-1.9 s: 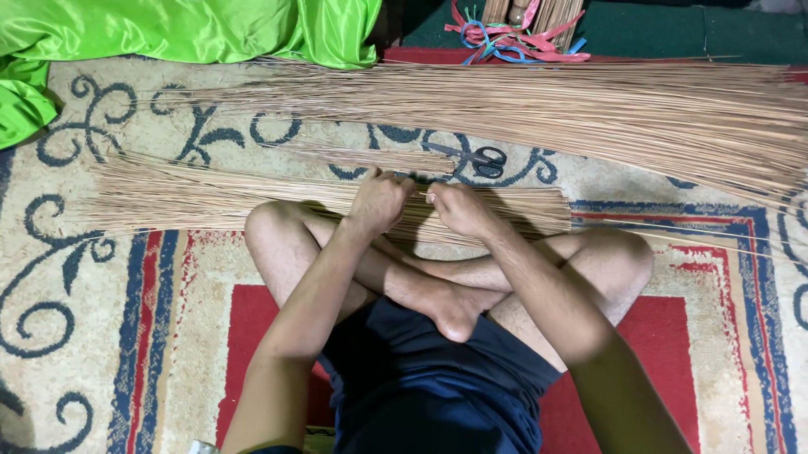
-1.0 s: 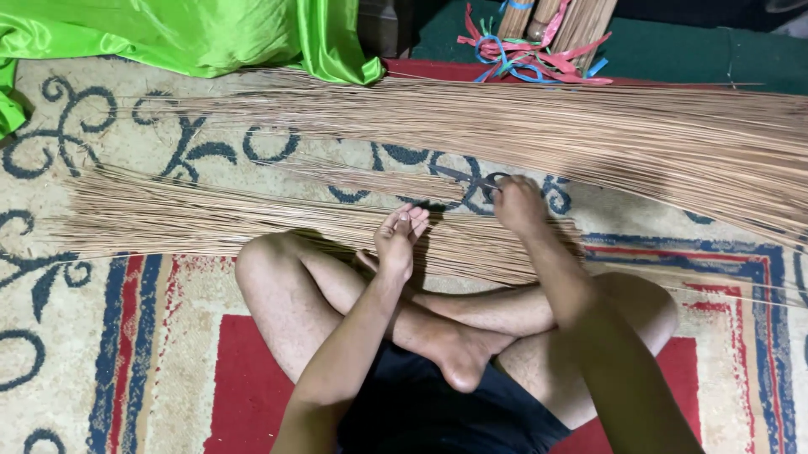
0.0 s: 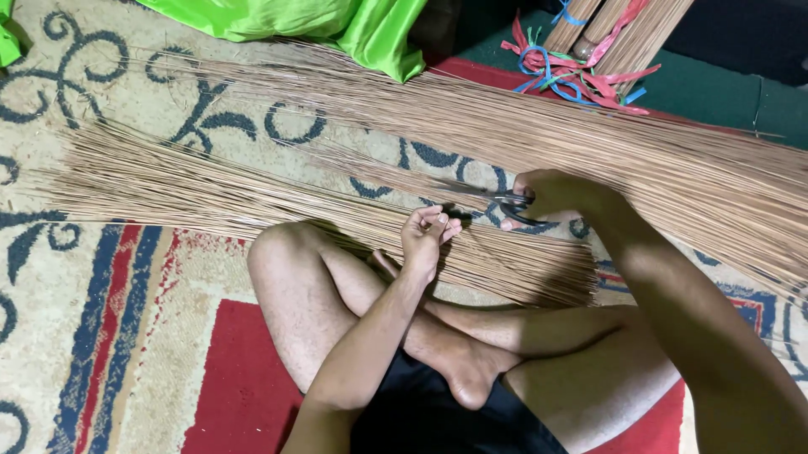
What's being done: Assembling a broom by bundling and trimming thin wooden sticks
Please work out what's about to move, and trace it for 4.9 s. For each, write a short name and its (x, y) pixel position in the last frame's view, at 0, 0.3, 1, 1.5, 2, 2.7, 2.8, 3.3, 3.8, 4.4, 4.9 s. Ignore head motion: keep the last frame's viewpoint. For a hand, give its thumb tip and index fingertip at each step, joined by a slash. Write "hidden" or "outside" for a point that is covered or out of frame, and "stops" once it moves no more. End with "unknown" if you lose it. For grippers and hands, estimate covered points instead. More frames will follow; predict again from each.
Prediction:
black-handled scissors: (495, 197) (488, 198) (480, 198) (479, 197) (478, 195) (506, 188) stops
thin wooden stick: (526, 262) (523, 261) (524, 263) (522, 262) (529, 264) (536, 265) (538, 268) (582, 272) (607, 272) (560, 250) (435, 231)
left hand: (442, 217)/(440, 209) (445, 215)/(445, 208) (448, 215)/(448, 204) (448, 214)/(447, 202) (445, 216)/(444, 205) (432, 217)/(430, 211) (429, 217)/(426, 211) (374, 192)/(372, 189) (465, 257)/(485, 227) (395, 219)/(397, 214) (468, 248)/(473, 243)
right hand: (511, 228)/(522, 204) (500, 218)/(518, 205) (489, 221)/(512, 209) (490, 220)/(512, 207) (487, 214)/(508, 202) (524, 208)/(528, 195) (522, 205)/(526, 195) (526, 263)/(518, 253) (499, 250)/(497, 249) (556, 258)/(553, 253) (502, 255)/(501, 252)

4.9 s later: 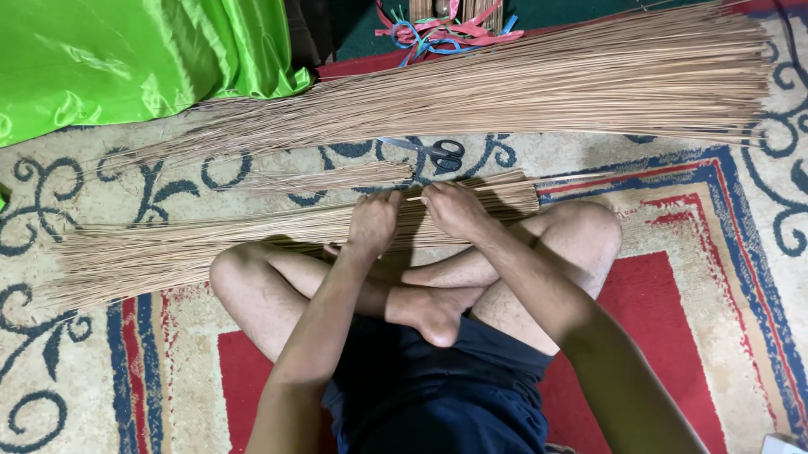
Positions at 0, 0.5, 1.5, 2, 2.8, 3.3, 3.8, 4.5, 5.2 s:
thin wooden stick: (360, 207) (325, 214) hidden hidden hidden hidden hidden hidden hidden
left hand: (392, 210)/(397, 204) (333, 227)/(332, 221) (333, 229)/(330, 223) (322, 221)/(312, 204) (330, 213)/(325, 195) (316, 174)/(312, 169) (312, 151)/(305, 140) (309, 153)/(305, 140) (316, 193)/(311, 172)
right hand: (428, 205)/(428, 203) (457, 206)/(455, 202) (452, 209)/(449, 207) (453, 205)/(452, 194) (450, 209)/(448, 197) (409, 187)/(407, 178) (382, 181)/(380, 173) (386, 184)/(385, 177) (363, 177)/(361, 165)

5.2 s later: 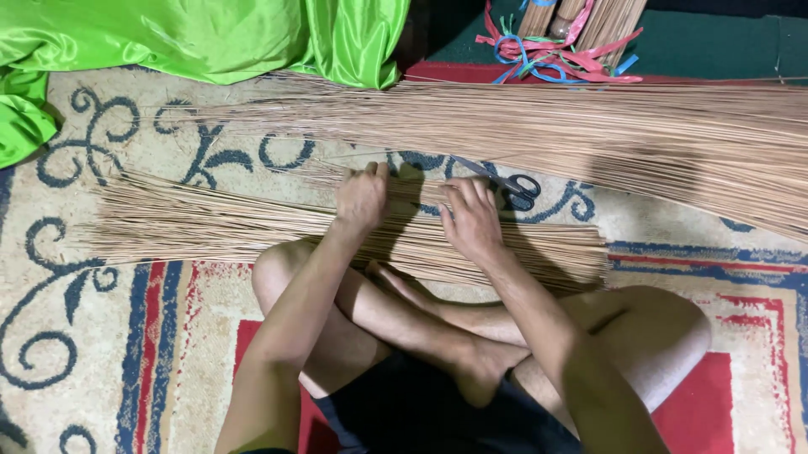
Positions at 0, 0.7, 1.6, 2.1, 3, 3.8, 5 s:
thin wooden stick: (486, 199) (455, 225) (455, 218) (455, 198) (452, 224) (403, 227) (378, 222)
left hand: (382, 204)/(382, 181) (370, 229)/(367, 223) (412, 219)/(406, 199) (325, 170)/(312, 145) (428, 226)/(434, 212) (454, 240)/(460, 234) (442, 230)/(444, 226)
right hand: (441, 206)/(443, 192) (463, 226)/(465, 204) (467, 229)/(466, 227) (493, 219)/(495, 216) (490, 236)/(490, 231) (511, 239)/(508, 234) (599, 245)/(591, 241)

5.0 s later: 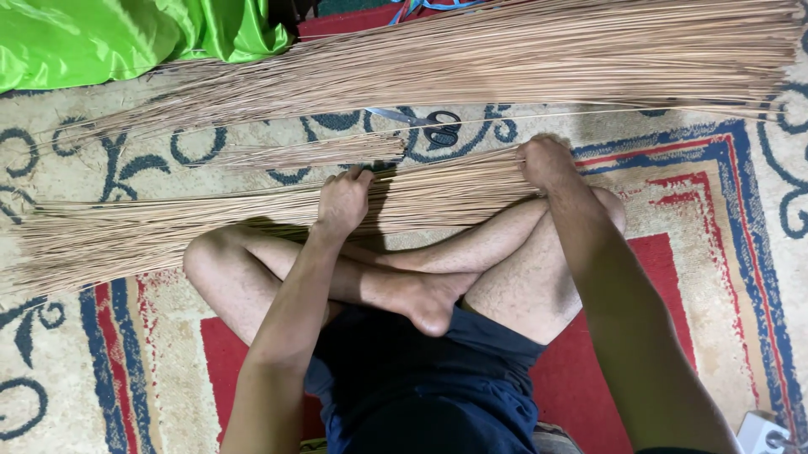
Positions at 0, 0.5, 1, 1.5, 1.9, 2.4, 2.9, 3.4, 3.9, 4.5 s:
thin wooden stick: (303, 193) (296, 189) (288, 184) (290, 185) (286, 186) (286, 192) (304, 186) (351, 181) (413, 173) (473, 171)
thin wooden stick: (316, 197) (311, 190) (296, 184) (297, 185) (294, 184) (304, 186) (324, 184) (367, 178) (431, 167) (466, 171)
left hand: (367, 185)/(369, 181) (352, 175)/(358, 171) (339, 179)/(343, 175) (336, 182)/(341, 180) (338, 179)/(342, 183) (370, 181)/(372, 182) (378, 190)/(382, 190) (370, 188)/(377, 186) (340, 187)/(348, 185) (367, 183)/(371, 179)
right hand: (522, 163)/(515, 161) (531, 144)/(533, 136) (525, 130)/(556, 113) (527, 131)/(539, 120) (527, 131)/(539, 122) (480, 147)/(487, 120) (430, 187)/(426, 189) (419, 192)/(415, 191) (469, 173)/(471, 177) (439, 179)/(438, 181)

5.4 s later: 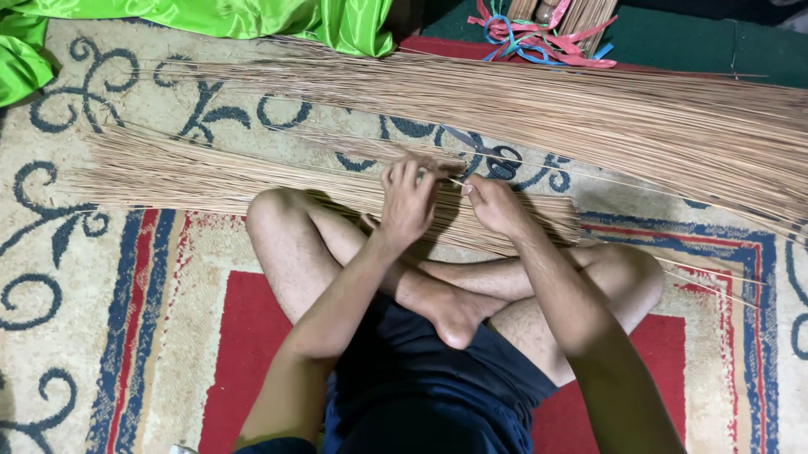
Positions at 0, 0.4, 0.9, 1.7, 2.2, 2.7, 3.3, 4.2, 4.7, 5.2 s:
black-handled scissors: (486, 155) (486, 155) (489, 152) (486, 156) (511, 159) (509, 150) (436, 114) (424, 133) (424, 142) (426, 141)
thin wooden stick: (524, 212) (521, 210) (516, 215) (506, 210) (502, 208) (498, 207) stops
left hand: (437, 185)/(435, 179) (395, 156)/(395, 139) (391, 163)/(395, 154) (395, 162)/(399, 153) (397, 161)/(402, 152) (402, 161)/(406, 151) (403, 163)/(408, 152) (404, 161)/(409, 150) (401, 162)/(407, 152) (399, 165)/(404, 157)
right hand: (468, 188)/(463, 192) (466, 193)/(460, 202) (509, 165)/(513, 167) (506, 169)/(511, 156) (517, 152)/(519, 168) (509, 173)/(505, 162) (444, 137)/(460, 127) (423, 139)/(447, 134) (431, 147)/(454, 144) (436, 147)/(452, 141)

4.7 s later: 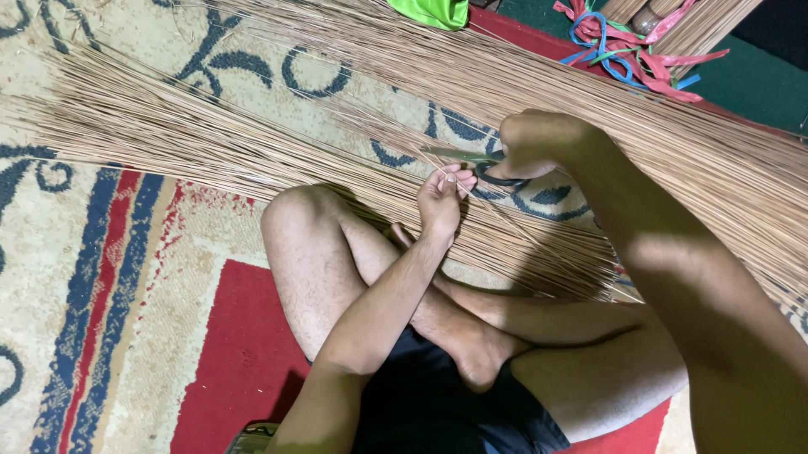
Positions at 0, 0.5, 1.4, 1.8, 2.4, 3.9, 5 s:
black-handled scissors: (482, 160) (484, 158) (522, 164) stops
thin wooden stick: (543, 250) (542, 251) (580, 261) (589, 263) (604, 282) (420, 202) hidden
thin wooden stick: (577, 259) (577, 259) (577, 259) (577, 259) (610, 283) (437, 216) hidden
left hand: (449, 175)/(458, 165) (445, 177)/(452, 168) (439, 176)/(446, 166) (408, 158)/(413, 147) (499, 235)/(518, 215) (440, 218)/(447, 206) (404, 168)/(407, 145)
right hand: (500, 178)/(526, 181) (506, 180)/(523, 174) (526, 202)/(522, 199) (540, 242)/(535, 234) (522, 240)/(516, 235) (549, 255)/(542, 244) (545, 256)/(552, 242)

